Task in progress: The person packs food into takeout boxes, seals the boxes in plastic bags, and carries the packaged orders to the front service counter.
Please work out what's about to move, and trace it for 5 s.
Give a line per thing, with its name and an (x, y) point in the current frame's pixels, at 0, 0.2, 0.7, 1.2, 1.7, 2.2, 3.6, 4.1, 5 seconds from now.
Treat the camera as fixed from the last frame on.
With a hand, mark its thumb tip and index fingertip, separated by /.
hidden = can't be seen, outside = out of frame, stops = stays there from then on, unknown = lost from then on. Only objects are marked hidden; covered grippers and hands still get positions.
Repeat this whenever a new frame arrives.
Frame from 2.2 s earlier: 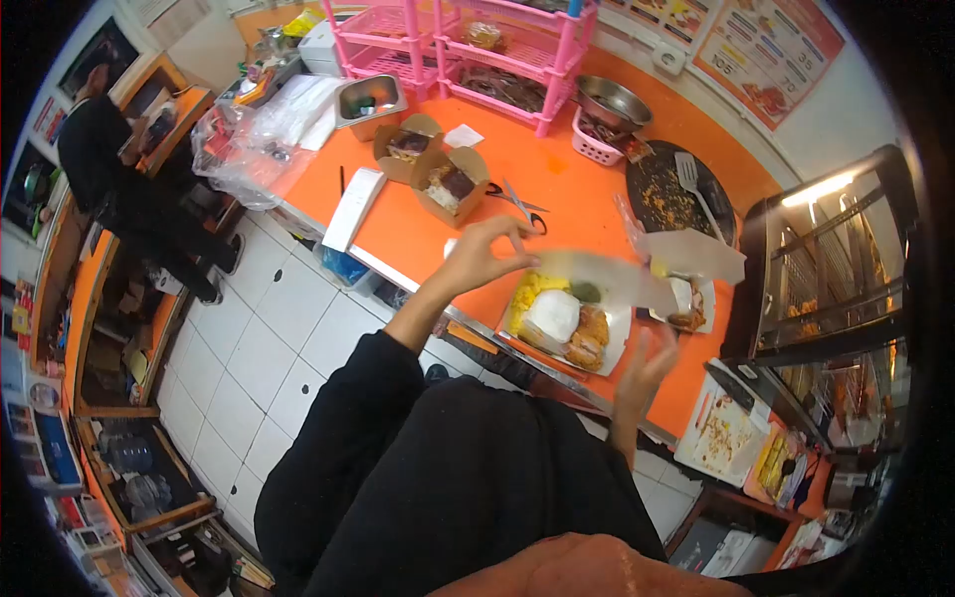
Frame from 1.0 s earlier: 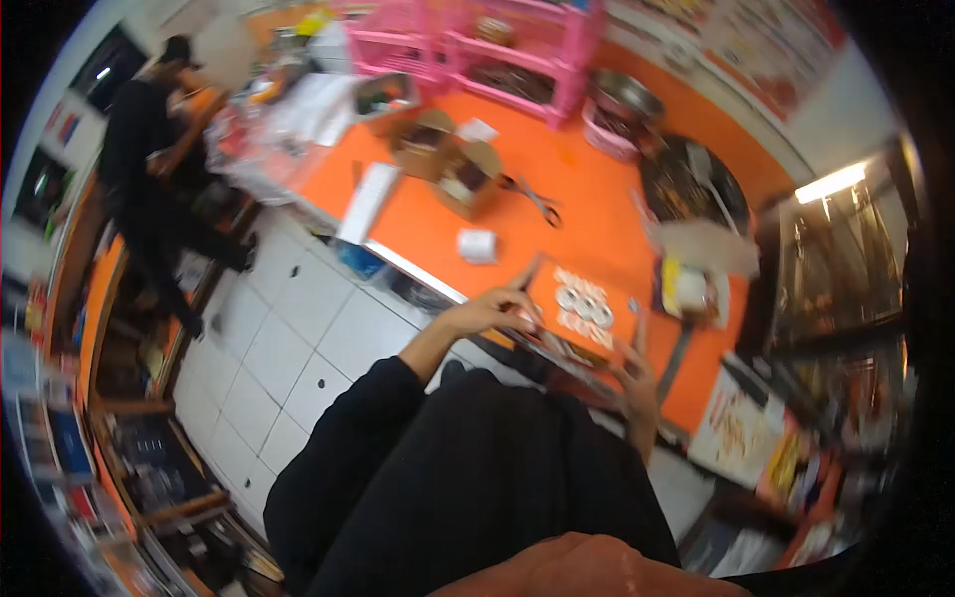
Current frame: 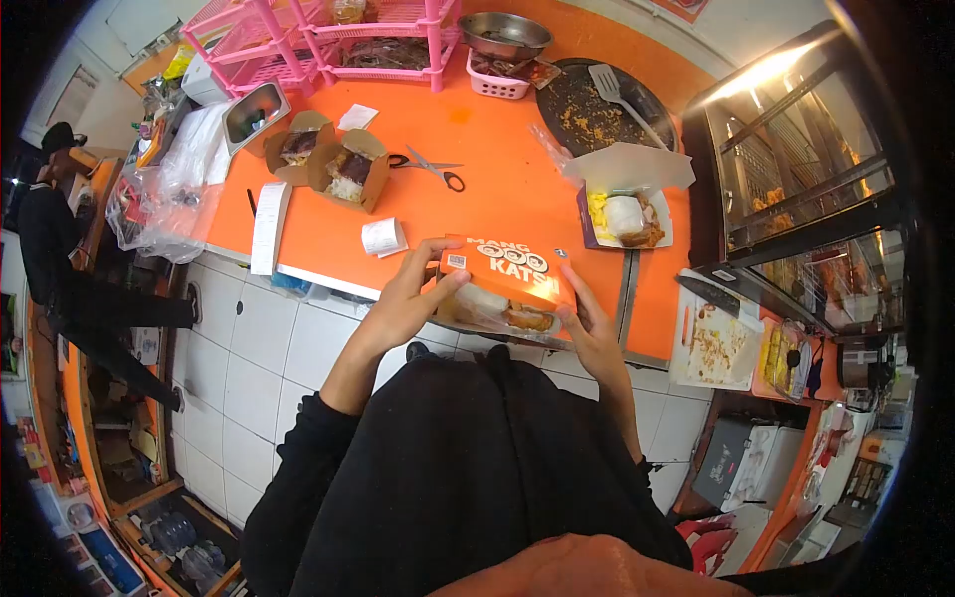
curled white paper receipt: (384, 237) (384, 237) (384, 237) (399, 231) (409, 269) (405, 261) (509, 231) (499, 245) hidden
white paper order slip: hidden hidden hidden hidden hidden hidden (264, 286) (258, 295) (425, 280)
left hand: (463, 279)/(457, 250) (457, 309)/(455, 264) (445, 313)/(450, 287) (390, 242)/(382, 252) (393, 294)/(374, 304) (389, 295)/(362, 263) (232, 278)/(249, 267) (219, 294)/(232, 276) (405, 265)/(384, 217)
right hand: (557, 310)/(564, 272) (555, 319)/(563, 277) (546, 323)/(544, 299) (513, 283)/(510, 263) (404, 271)/(418, 261) (398, 260)/(396, 262) (488, 231)/(481, 210) (467, 262)/(471, 212) (436, 333)/(444, 251)

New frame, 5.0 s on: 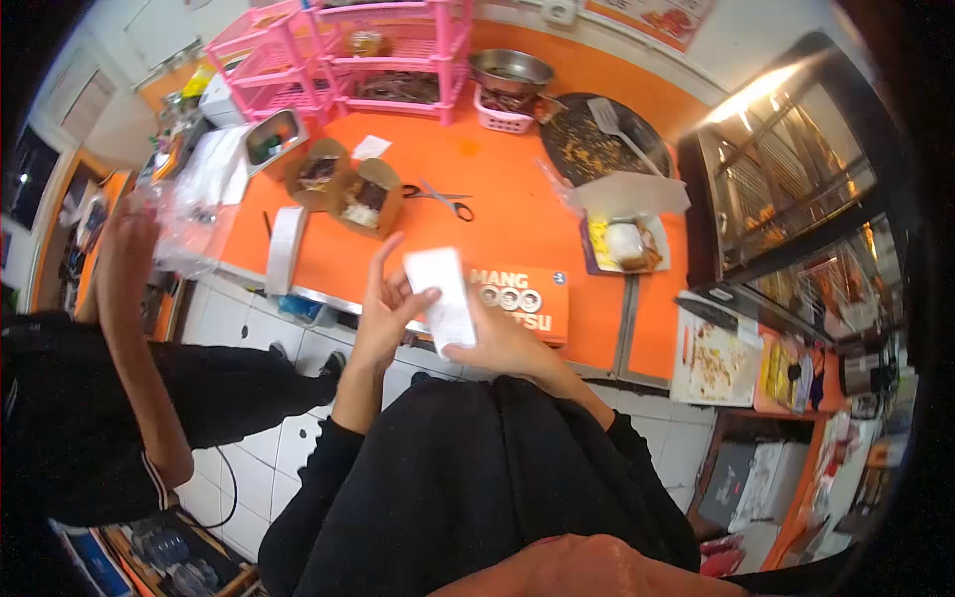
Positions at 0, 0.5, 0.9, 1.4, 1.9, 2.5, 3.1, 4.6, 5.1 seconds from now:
small orange Mang Katsu takeout box: (625, 236) (621, 240) (611, 276) (616, 316) (635, 329) (634, 333) (635, 332) (622, 339) (618, 338)
white paper order slip: (440, 298) (480, 235) (482, 226) (466, 208) stops
left hand: (424, 282)/(403, 239) (485, 228)/(482, 207) (510, 209)/(501, 186) (617, 279)/(609, 263) (629, 278)/(627, 281) (633, 294)/(633, 291) (621, 325)/(625, 302) (598, 354)/(604, 323) (583, 366)/(599, 331)
right hand: (450, 348)/(458, 272) (664, 259)/(674, 249) (657, 307)/(660, 298) (679, 300)/(682, 296) (692, 302)/(683, 288) (687, 307)/(680, 304) (680, 342)/(674, 330) (655, 380)/(663, 344) (641, 381)/(655, 351)

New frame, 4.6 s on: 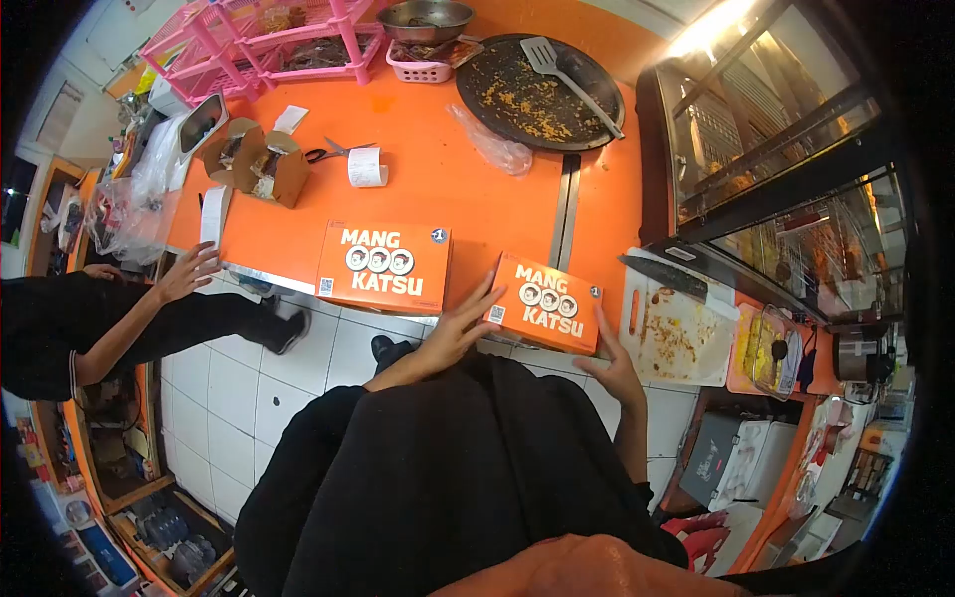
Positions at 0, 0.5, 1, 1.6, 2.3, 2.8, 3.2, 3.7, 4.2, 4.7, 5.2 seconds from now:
small orange Mang Katsu takeout box: (546, 303) (544, 301) (542, 301) (532, 247) (388, 231) (388, 231) (388, 231) hidden hidden hidden hidden
left hand: (496, 322)/(504, 285) (489, 335)/(500, 295) (492, 340)/(493, 309) (433, 344)/(425, 298) (266, 382)/(241, 343) (207, 525)/(207, 517) (166, 492)/(173, 487) (194, 490)/(198, 490) (103, 368)/(105, 368) (109, 276)/(113, 274) (83, 212)/(85, 208)
right hand: (578, 355)/(592, 312) (564, 354)/(579, 320) (560, 352)/(579, 324) (562, 323)/(588, 290) (393, 339)/(406, 326) (287, 463)/(285, 452) (222, 440)/(223, 434) (110, 402)/(111, 395) (73, 298)/(72, 292) (118, 207)/(122, 205) (132, 207)/(135, 193)

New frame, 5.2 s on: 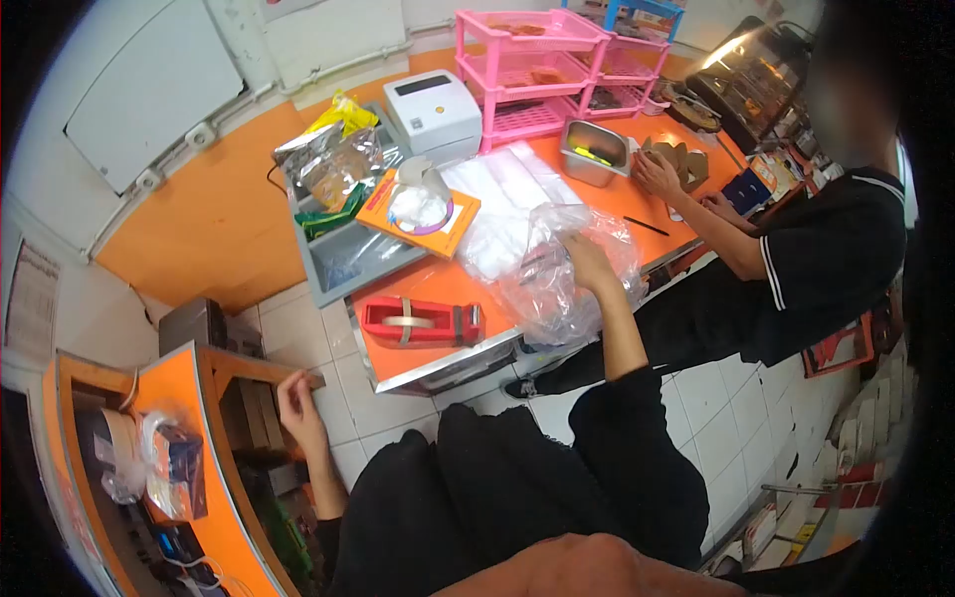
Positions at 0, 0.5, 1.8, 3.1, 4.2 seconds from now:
clear plastic carrier bag: hidden hidden (522, 245) (374, 350) (288, 362)
crumpled bundle of clear plastic bags: (564, 266) (584, 256) (525, 148) stops
left hand: (309, 384)/(303, 374) (557, 237)/(562, 221) (512, 216)/(512, 247) (352, 351)/(354, 312) (266, 413)/(232, 421)
right hand: (568, 255)/(560, 235) (669, 292)/(666, 289) (527, 235)/(533, 237) (440, 300)/(429, 297) (339, 261)/(339, 267)

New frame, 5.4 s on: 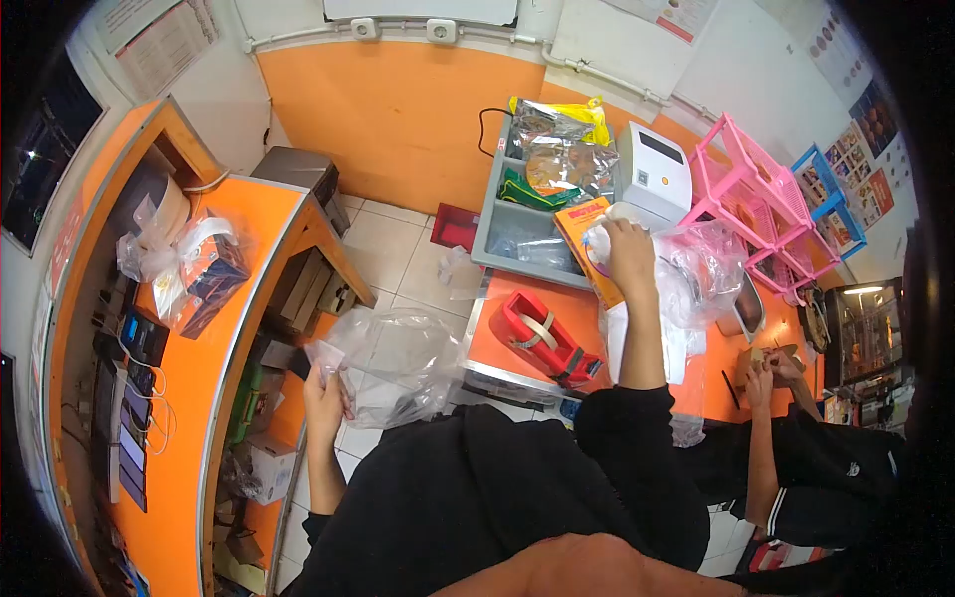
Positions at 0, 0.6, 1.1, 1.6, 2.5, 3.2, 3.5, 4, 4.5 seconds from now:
clear plastic carrier bag: (391, 366) (458, 347) (473, 341) (482, 277) (484, 275) (411, 266) (401, 269) (425, 290) (453, 253)
clear disposable plastic glove: hidden (602, 240) (605, 244) (600, 246) (605, 231) (424, 286) hidden hidden hidden
clear disposable plastic glove: hidden hidden hidden hidden hidden (628, 234) (628, 234) (607, 228) (597, 249)
left hand: (333, 368)/(340, 363) (367, 316)/(383, 323) (415, 324)/(399, 309) (571, 305)/(589, 284) (578, 280)/(602, 262) (365, 264)/(355, 248) (361, 324)/(341, 302) (479, 283)/(485, 236) (602, 282)/(587, 220)
right hand: (612, 244)/(603, 225) (611, 245)/(614, 237) (609, 229)/(615, 223) (606, 240)/(611, 236) (622, 187)/(622, 185) (436, 320)/(427, 307) (434, 330)/(420, 313) (606, 243)/(598, 231) (600, 244)/(603, 241)

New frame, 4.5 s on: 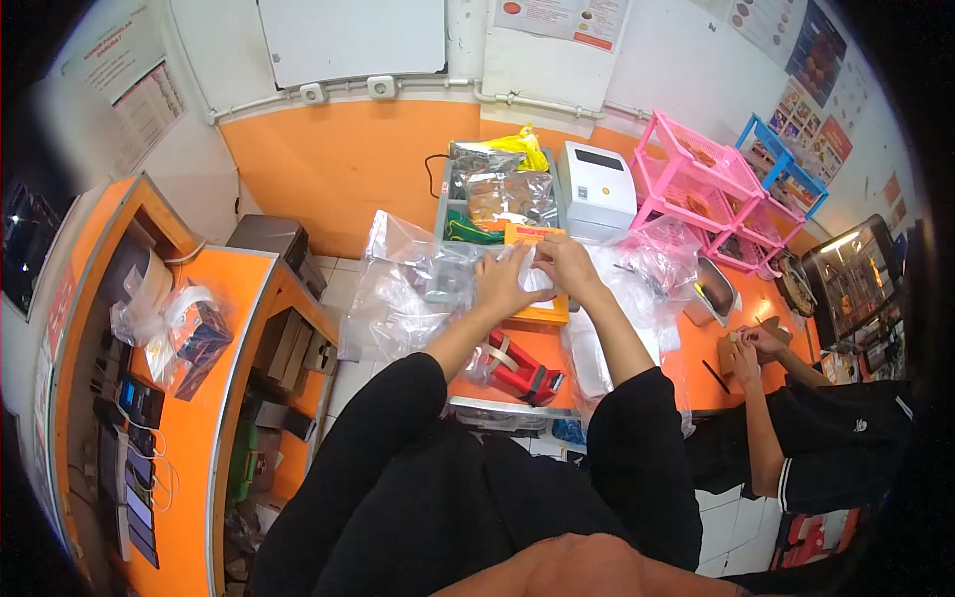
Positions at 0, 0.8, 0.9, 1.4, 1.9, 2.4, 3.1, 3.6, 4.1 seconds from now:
clear plastic carrier bag: (406, 296) (414, 317) (397, 324) (373, 392) (388, 388) (354, 413) (352, 342) (406, 305) (391, 320)
clear disposable plastic glove: (534, 269) (514, 237) (463, 268) (328, 312) (371, 344) (369, 349) hidden hidden hidden
clear disposable plastic glove: hidden hidden hidden (550, 266) (550, 266) (550, 266) (524, 271) (532, 271) (637, 213)
left hand: (550, 299)/(525, 244) (411, 254)/(403, 238) (369, 271)/(366, 256) (342, 339)/(330, 325) (384, 341)/(385, 333) (335, 349)/(341, 344) (443, 316)/(435, 285) (546, 308)/(517, 256) (459, 284)/(448, 259)
right hand: (540, 264)/(542, 260) (540, 223)/(543, 200) (499, 254)/(507, 232) (364, 344)/(365, 341) (413, 346)/(412, 365) (401, 364)/(406, 366) (524, 267)/(523, 254) (537, 260)/(544, 259) (608, 267)/(613, 263)

